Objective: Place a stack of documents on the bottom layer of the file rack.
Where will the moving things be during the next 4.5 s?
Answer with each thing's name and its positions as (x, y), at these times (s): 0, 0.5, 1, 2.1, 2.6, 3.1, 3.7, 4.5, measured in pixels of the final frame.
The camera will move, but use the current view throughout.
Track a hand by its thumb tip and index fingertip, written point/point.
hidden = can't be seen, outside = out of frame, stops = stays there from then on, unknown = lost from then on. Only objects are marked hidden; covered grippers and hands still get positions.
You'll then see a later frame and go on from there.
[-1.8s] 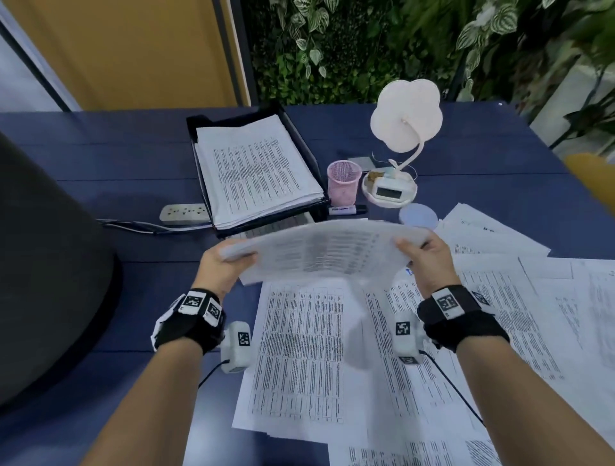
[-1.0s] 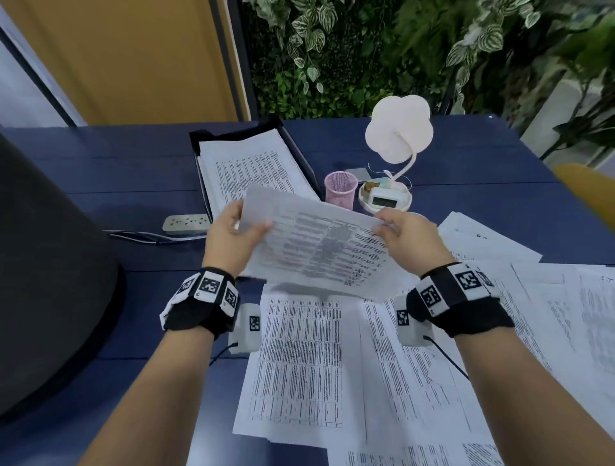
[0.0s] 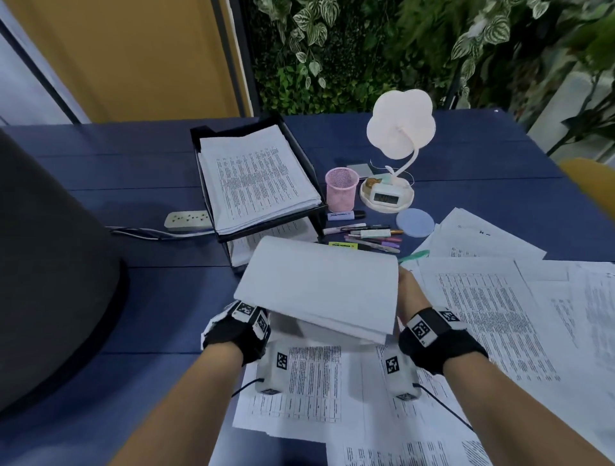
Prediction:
stack of printed documents: (317, 287) (315, 306) (287, 280) (273, 243) (275, 241) (275, 241) (275, 241) hidden
stack of printed documents: (306, 375) (306, 375) (306, 375) (306, 375) (306, 375) (306, 375) (322, 341) (332, 231)

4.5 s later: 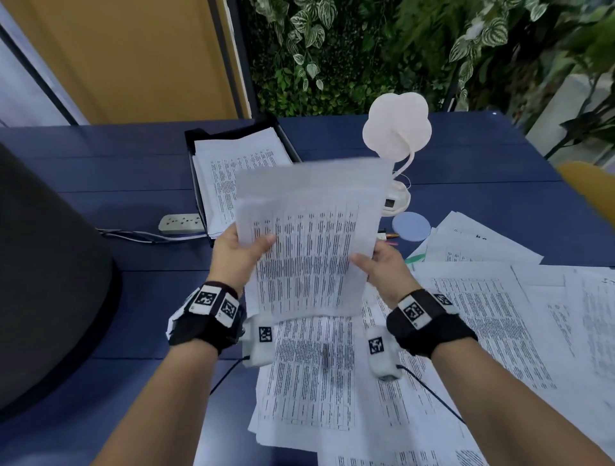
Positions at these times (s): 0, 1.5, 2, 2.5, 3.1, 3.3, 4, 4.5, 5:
stack of printed documents: (307, 245) (312, 226) (317, 262) (316, 255) (321, 210) (317, 239) (274, 167) (240, 162) (251, 182)
left hand: (274, 235)/(267, 219) (228, 246)/(227, 234) (251, 259)/(248, 249) (263, 240)/(257, 225) (280, 244)/(275, 230) (286, 254)/(278, 238) (245, 250)/(225, 225) (212, 208)/(204, 193) (225, 223)/(221, 220)
right hand: (349, 257)/(349, 243) (385, 236)/(384, 230) (377, 242)/(385, 232) (364, 227)/(360, 236) (361, 247)/(356, 225) (356, 257)/(353, 234) (330, 219)/(323, 216) (298, 189)/(301, 178) (307, 198)/(300, 199)

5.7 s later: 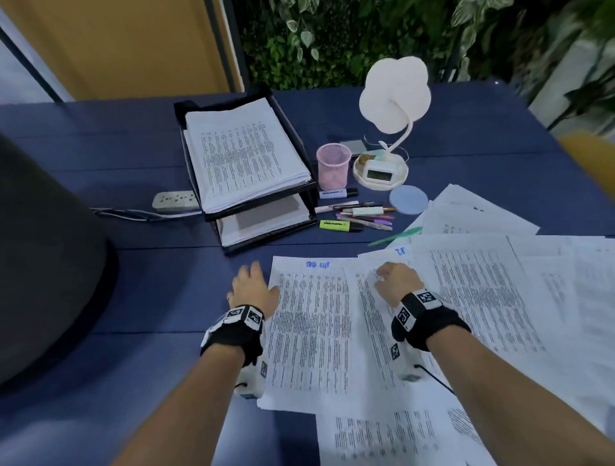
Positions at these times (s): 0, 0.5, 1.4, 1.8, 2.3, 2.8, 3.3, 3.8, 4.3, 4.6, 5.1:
stack of printed documents: (482, 298) (482, 298) (482, 296) (394, 315) (375, 315) (361, 312) (334, 263) (344, 179) (343, 215) (345, 223) (308, 163)
left hand: (277, 282)/(254, 259) (310, 315)/(272, 301) (326, 320)/(285, 305) (302, 299)/(285, 303) (305, 290)/(298, 286) (330, 305)/(315, 293) (300, 251)/(291, 231) (313, 193)/(276, 166) (305, 233)/(292, 207) (308, 232)/(292, 215) (287, 207)/(288, 194)
right hand: (380, 281)/(374, 273) (416, 305)/(439, 282) (431, 301)/(436, 291) (381, 290)/(389, 299) (409, 301)/(429, 281) (390, 312)/(403, 282) (382, 277)/(404, 261) (400, 186)/(404, 170) (398, 229)/(393, 209) (400, 232)/(403, 222) (400, 224)/(406, 220)

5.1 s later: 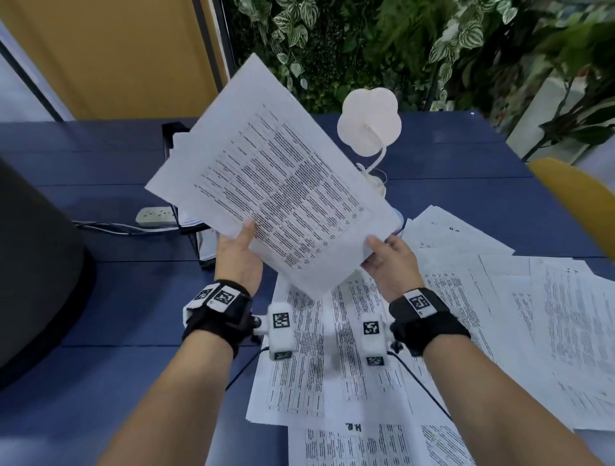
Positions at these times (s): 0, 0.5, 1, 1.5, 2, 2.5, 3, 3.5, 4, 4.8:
stack of printed documents: (279, 181) (316, 211) (314, 237) (315, 258) (311, 218) (319, 240) (300, 279) (258, 272) (241, 250) (243, 239)
left hand: (256, 222)/(257, 209) (235, 242)/(232, 226) (253, 245)/(245, 236) (263, 247)/(253, 241) (249, 207)/(192, 186) (294, 260)/(287, 248) (276, 287)/(270, 279) (232, 290)/(227, 289) (213, 269)/(210, 267) (209, 251)/(211, 251)
right hand: (366, 240)/(371, 237) (393, 229)/(395, 216) (388, 234)/(388, 216) (394, 226)/(395, 217) (376, 216)/(369, 215) (358, 265)/(361, 247) (355, 297)/(349, 296) (317, 287)/(310, 289) (280, 244)/(277, 244) (280, 226)/(282, 227)

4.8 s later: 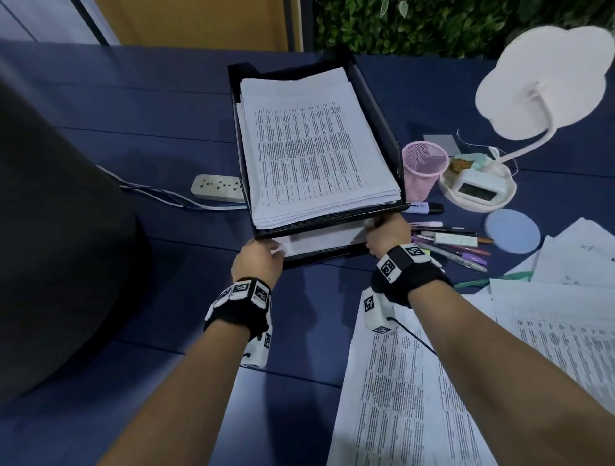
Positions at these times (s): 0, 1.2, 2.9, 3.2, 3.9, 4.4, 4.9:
stack of printed documents: (324, 239) (308, 223) stops
left hand: (280, 248)/(280, 246) (478, 422)/(447, 346) (474, 407)/(453, 334) (474, 406)/(453, 334) (472, 405)/(454, 334) (473, 352)/(440, 334) (494, 366)/(468, 349)
right hand: (370, 225)/(371, 226) (541, 373)/(582, 352) outside outside outside outside (553, 419)/(574, 372)

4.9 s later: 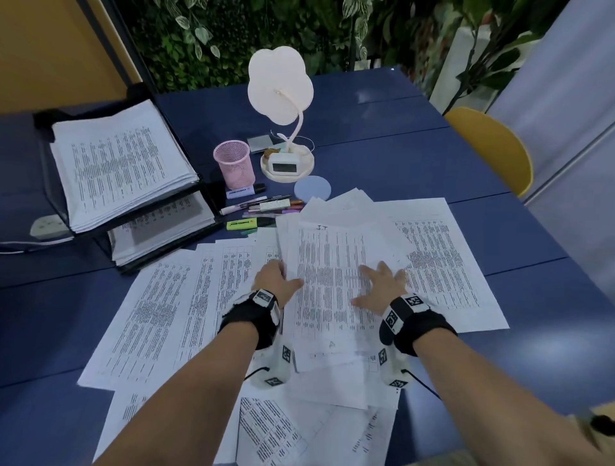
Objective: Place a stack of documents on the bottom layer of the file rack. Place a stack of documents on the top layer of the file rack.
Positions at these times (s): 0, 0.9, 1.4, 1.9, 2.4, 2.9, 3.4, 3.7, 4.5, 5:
stack of documents marked IT: (332, 286) (282, 182) (273, 201) (250, 205) (236, 279) (179, 258) (159, 242) (155, 232) (160, 230) (160, 230)
left hand: (303, 278)/(287, 274) (238, 207)/(220, 195) (241, 230)/(225, 212) (225, 234)/(220, 226) (212, 294)/(204, 292) (161, 298)/(154, 291) (130, 284)/(124, 282) (121, 259)/(117, 258) (128, 261)/(120, 258) (209, 289)/(200, 283)
right hand: (351, 298)/(362, 264) (333, 204)/(332, 186) (326, 218)/(322, 199) (315, 249)/(312, 244) (302, 290)/(300, 283) (241, 264)/(240, 262) (214, 239)/(211, 235) (203, 218)/(201, 215) (229, 224)/(223, 224) (317, 255)/(314, 252)

